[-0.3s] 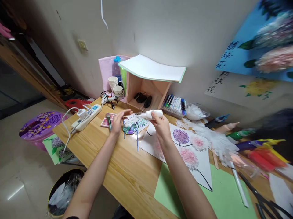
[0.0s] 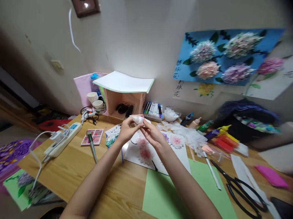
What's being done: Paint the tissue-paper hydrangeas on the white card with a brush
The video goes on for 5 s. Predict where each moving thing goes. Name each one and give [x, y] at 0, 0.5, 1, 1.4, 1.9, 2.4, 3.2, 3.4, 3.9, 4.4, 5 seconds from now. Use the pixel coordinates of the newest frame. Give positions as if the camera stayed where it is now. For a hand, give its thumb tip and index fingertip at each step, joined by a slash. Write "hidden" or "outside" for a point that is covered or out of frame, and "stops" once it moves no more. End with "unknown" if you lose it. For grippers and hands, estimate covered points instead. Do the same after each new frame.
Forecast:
white paint squeeze bottle: [138, 120] [200, 107] [228, 103] [207, 112] [202, 117] stops
left hand: [144, 126]/[142, 117] [207, 113]/[201, 113] [232, 104]/[225, 103] [212, 109]/[209, 107] [211, 110]/[208, 110] [217, 85]/[228, 93] [146, 108]/[154, 102] [138, 110]/[145, 104] [120, 113]/[123, 106] [151, 118]/[156, 113] [200, 126]/[211, 122]
right hand: [144, 118]/[142, 118] [193, 117]/[190, 114] [222, 111]/[220, 108] [240, 114]/[234, 113] [252, 111]/[243, 110] [246, 113]/[237, 112] [195, 133]/[194, 132] [189, 124]/[187, 125] [166, 114]/[168, 120] [195, 130]/[197, 138] [246, 162]/[232, 156]

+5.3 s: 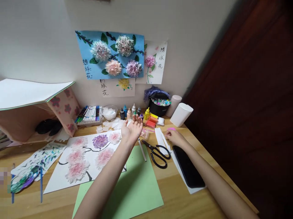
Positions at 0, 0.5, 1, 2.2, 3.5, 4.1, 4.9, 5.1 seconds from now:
white tissue sheet: [161, 139] [161, 139] [162, 127] [162, 136] [162, 140] [163, 140] [159, 137] [161, 140]
left hand: [129, 120]/[132, 115] [133, 121]/[136, 118] [132, 122]/[135, 118] [139, 129]/[142, 127] [164, 137]/[160, 140] [160, 135]/[159, 136] [164, 137]/[158, 137] [163, 137]/[156, 138]
right hand: [165, 135]/[165, 136] [160, 135]/[161, 135] [163, 123]/[164, 124] [164, 137]/[165, 136] [158, 135]/[159, 134] [160, 135]/[158, 134] [163, 135]/[163, 132] [166, 137]/[162, 130]

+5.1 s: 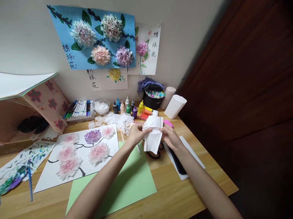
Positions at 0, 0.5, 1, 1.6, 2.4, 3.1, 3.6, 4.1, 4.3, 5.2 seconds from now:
white tissue sheet: [153, 133] [152, 129] [152, 133] [151, 130] [140, 140] [160, 133] [156, 133] stops
thin blue paintbrush: [30, 181] [30, 181] [30, 181] [30, 181] [30, 181] [30, 181] [30, 181] [30, 181] [30, 181] [24, 192]
left hand: [156, 130]/[149, 131] [152, 127]/[147, 129] [151, 127]/[145, 131] [150, 126]/[145, 129] [124, 117]/[137, 112] [89, 123]/[103, 119] [1, 168]/[29, 167] outside outside outside
right hand: [158, 129]/[155, 123] [158, 129]/[156, 123] [159, 128]/[158, 125] [159, 126]/[159, 125] [146, 147]/[139, 136] [162, 125]/[161, 122] [127, 140]/[125, 141] [101, 140]/[103, 141] [88, 141]/[89, 142] [16, 207]/[29, 199]

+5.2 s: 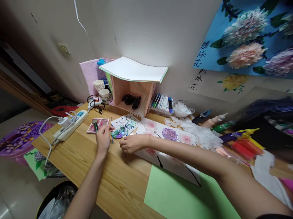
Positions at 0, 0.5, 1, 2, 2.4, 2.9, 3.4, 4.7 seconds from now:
thin blue paintbrush: [126, 142] [207, 118] [185, 121] [186, 121] [184, 122] [186, 121] stops
left hand: [108, 125]/[113, 128] [163, 157]/[166, 162] [151, 145]/[155, 150] stops
right hand: [124, 150]/[128, 150] [207, 117]/[205, 117] [187, 121]/[184, 122] [188, 121]/[185, 122] [186, 121]/[183, 122] [188, 121]/[186, 122] [187, 121]/[185, 122] [189, 120]/[187, 121]

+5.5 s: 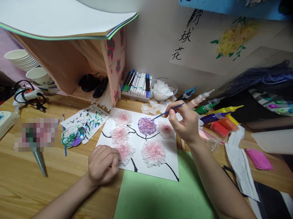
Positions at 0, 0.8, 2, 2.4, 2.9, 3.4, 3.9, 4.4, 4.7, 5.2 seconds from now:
right hand: [170, 111]/[167, 113] [170, 110]/[168, 112] [172, 110]/[170, 113] [173, 107]/[170, 109] [174, 106]/[172, 107] [174, 106]/[172, 107] [174, 106]/[172, 108] [173, 106]/[171, 108] [172, 106]/[170, 108] [174, 104]/[172, 106]

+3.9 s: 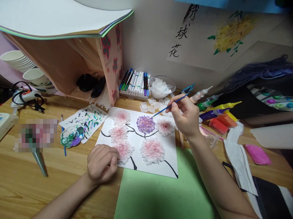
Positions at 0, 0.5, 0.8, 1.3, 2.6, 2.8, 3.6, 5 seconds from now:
right hand: [171, 104]/[169, 106] [171, 103]/[169, 106] [170, 104]/[167, 106] [171, 102]/[169, 104] [173, 100]/[171, 100] stops

